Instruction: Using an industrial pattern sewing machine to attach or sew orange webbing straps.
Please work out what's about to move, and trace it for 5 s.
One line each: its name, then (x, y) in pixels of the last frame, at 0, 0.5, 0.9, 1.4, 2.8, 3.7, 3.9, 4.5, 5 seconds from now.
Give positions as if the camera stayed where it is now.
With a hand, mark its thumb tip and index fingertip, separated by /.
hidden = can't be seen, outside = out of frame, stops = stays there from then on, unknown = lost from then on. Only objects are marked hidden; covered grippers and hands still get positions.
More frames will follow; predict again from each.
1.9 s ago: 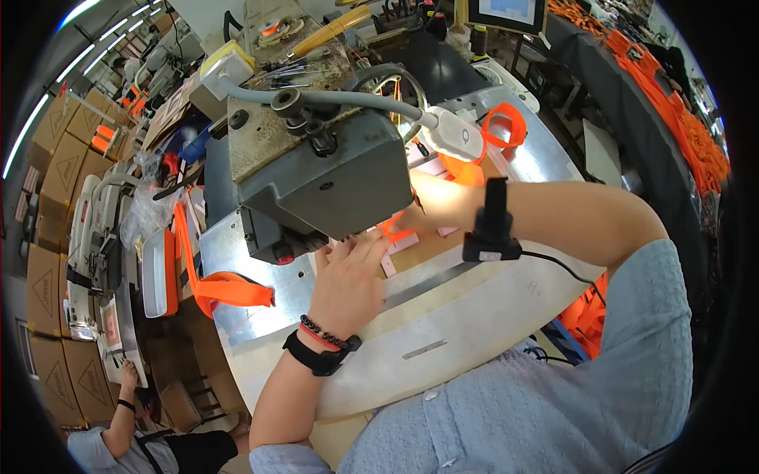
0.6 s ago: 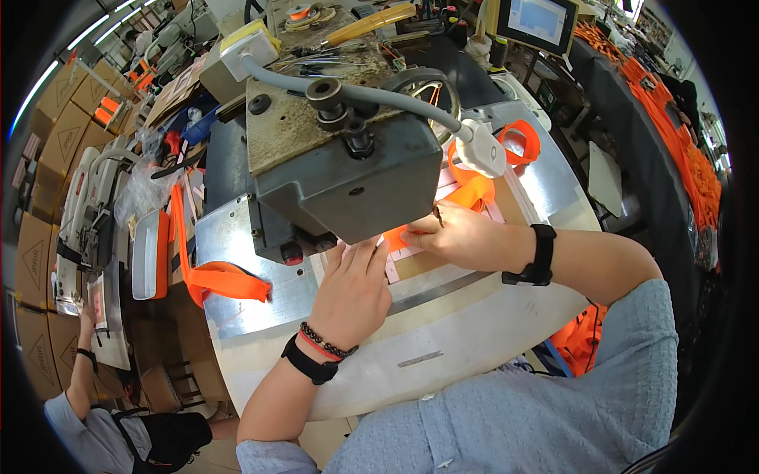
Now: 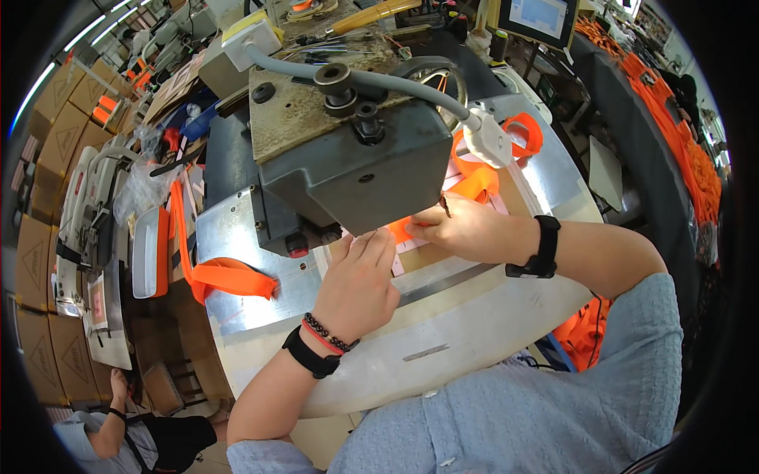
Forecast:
orange webbing strap: (474, 182) (471, 173) (465, 164) (518, 132) (276, 307) (184, 308) hidden hidden hidden
orange webbing strap: hidden hidden hidden hidden hidden hidden (578, 298) (595, 285) hidden
left hand: (384, 283)/(390, 239) (376, 278)/(383, 231) (369, 269)/(376, 229) (375, 279)/(378, 233) (178, 312)/(196, 300) (167, 283)/(153, 267) (167, 307)/(154, 292) (234, 369)/(223, 340) (597, 372)/(645, 260)
right hand: (433, 242)/(414, 232) (426, 234)/(409, 224) (424, 222)/(406, 218) (439, 206)/(415, 196) (498, 261)/(480, 236) (624, 324)/(624, 323) (588, 312)/(590, 305) (612, 286)/(618, 279) unknown

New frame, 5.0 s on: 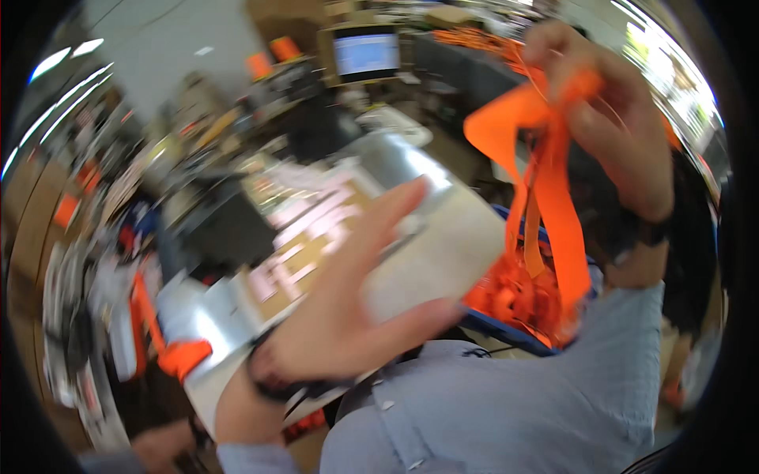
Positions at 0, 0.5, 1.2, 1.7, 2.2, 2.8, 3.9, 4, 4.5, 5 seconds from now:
orange webbing strap: (548, 178) (404, 297) (296, 340) (342, 291) (339, 320) (373, 293) (392, 299) (393, 301) (386, 340) (380, 346)
left hand: (433, 314)/(423, 202) (345, 437)/(359, 413) (231, 367)/(223, 345) (315, 343)/(319, 320) (297, 372)/(296, 356) (360, 319)/(367, 299) (362, 255)/(348, 242) (353, 256)/(342, 247) (297, 276)/(296, 278) (318, 310)/(296, 279)
right hand: (572, 128)/(550, 105) (518, 54)/(488, 37) (382, 233)/(377, 235) (394, 230)/(381, 221) (417, 254)/(414, 246) (402, 260)/(393, 246) (366, 264)/(325, 243) (361, 267)/(321, 247) (321, 265)/(328, 260) (308, 259)/(328, 253)

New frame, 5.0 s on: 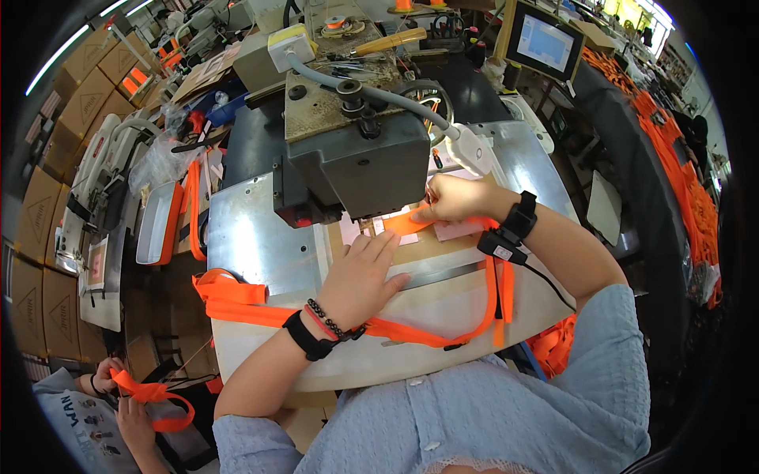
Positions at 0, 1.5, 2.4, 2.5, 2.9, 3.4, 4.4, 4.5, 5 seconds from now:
orange webbing strap: (445, 340) (445, 335) (447, 244) (452, 236) (495, 205) (491, 204) (442, 222) stops
left hand: (403, 279)/(395, 238) (413, 281)/(393, 229) (370, 251)/(391, 229) (370, 250)/(392, 229) (370, 252)/(389, 231) (373, 257)/(393, 230) (375, 263)/(387, 243) (374, 264)/(386, 243) (368, 269)/(387, 238)
right hand: (413, 221)/(434, 223) (417, 224)/(425, 215) (506, 263)/(484, 226) (514, 253)/(495, 216) (386, 321)/(376, 303) (450, 321)/(438, 319) (448, 220)/(445, 216) (444, 223)/(444, 218) (442, 217)/(447, 216)

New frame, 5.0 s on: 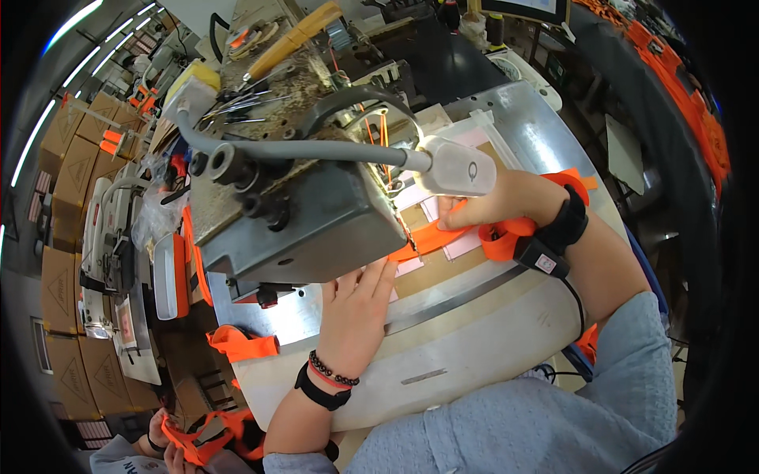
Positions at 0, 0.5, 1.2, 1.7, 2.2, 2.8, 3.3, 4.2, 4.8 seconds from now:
orange webbing strap: (445, 233) (442, 232) (437, 234) (482, 219) (490, 208) (509, 190) (485, 197) (523, 165) (520, 201)
right hand: (447, 228)/(454, 225) (447, 221)/(447, 214) (438, 226)/(451, 218) (457, 182)/(456, 172) (524, 271)/(502, 252) (573, 120)/(570, 110) (594, 189)/(599, 182) (421, 253)/(421, 245) (410, 248)/(419, 240)

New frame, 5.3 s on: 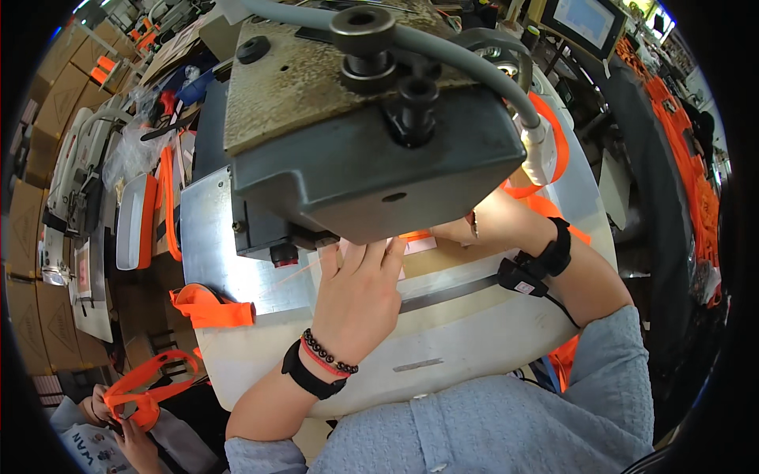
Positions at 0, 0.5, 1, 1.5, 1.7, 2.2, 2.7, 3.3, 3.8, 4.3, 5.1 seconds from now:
orange webbing strap: (534, 196) (531, 189) (533, 191) (513, 203) (516, 205) (512, 207) (462, 213) (442, 219) (498, 186) (495, 188) (502, 185)
left hand: (382, 286)/(397, 243) (396, 279)/(397, 233) (400, 275)/(400, 233) (386, 276)/(395, 235) (391, 275)/(398, 233) (401, 277)/(410, 228) (404, 275)/(412, 228) (404, 280)/(410, 238) (401, 286)/(409, 247) (381, 288)/(399, 243) (365, 278)/(390, 236)
right hand: (429, 222)/(440, 215) (426, 224)/(436, 218) (428, 224)/(435, 220) (538, 234)/(544, 216) (562, 241)/(569, 225) (582, 244)/(584, 227) (481, 237)/(457, 223) (439, 207)/(438, 202) (427, 209)/(429, 216) (407, 219)/(419, 212) (408, 221)/(420, 207)

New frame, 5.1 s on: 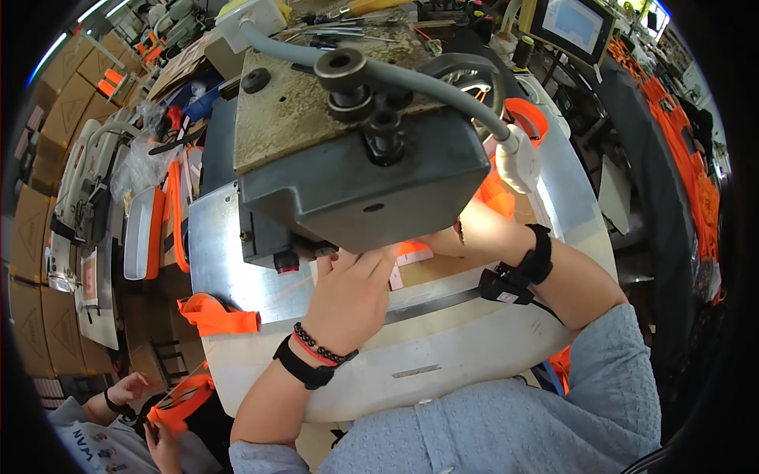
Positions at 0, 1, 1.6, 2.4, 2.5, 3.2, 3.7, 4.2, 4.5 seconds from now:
orange webbing strap: (496, 196) (489, 198) (488, 191) (487, 186) (487, 185) (481, 171) (485, 164) (464, 188) (448, 190)
left hand: (366, 289)/(389, 248) (375, 295)/(394, 247) (367, 298)/(386, 246) (375, 292)/(394, 244) (375, 292)/(394, 244) (371, 280)/(384, 233) (372, 287)/(382, 242) (408, 384)/(426, 350) (393, 362)/(400, 320)
right hand: (407, 233)/(418, 220) (439, 261)/(411, 247) (441, 253)/(414, 241) (444, 250)/(415, 240) (444, 250)/(415, 240) (436, 233)/(413, 224) (447, 231)/(422, 216) (486, 209)/(462, 153) (475, 204)/(442, 176)

